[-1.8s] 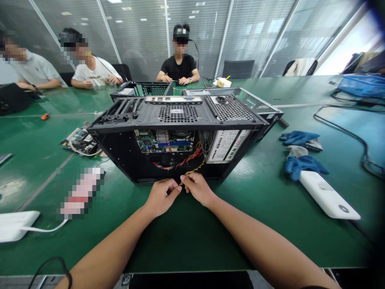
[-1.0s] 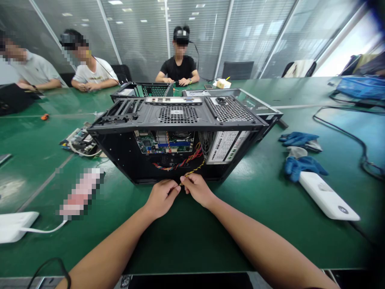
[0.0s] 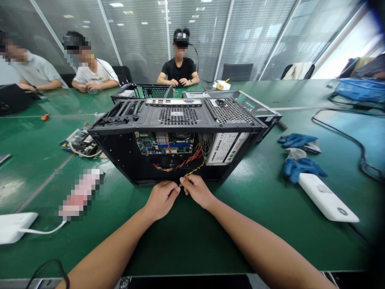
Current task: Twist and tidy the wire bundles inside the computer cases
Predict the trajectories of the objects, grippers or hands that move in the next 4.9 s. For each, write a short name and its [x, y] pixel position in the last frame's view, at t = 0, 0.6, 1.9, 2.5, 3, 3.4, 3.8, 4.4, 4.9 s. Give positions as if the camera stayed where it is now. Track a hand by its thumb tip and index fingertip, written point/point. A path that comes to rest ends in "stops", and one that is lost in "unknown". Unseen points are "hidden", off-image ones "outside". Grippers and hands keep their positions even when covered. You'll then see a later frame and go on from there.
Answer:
left hand: [179, 188]/[176, 196] [179, 189]/[176, 196] [173, 187]/[173, 183] [177, 194]/[186, 185] [177, 189]/[179, 187] [176, 190]/[177, 191] [176, 192]/[177, 195] [176, 193]/[178, 196] [175, 189]/[177, 188]

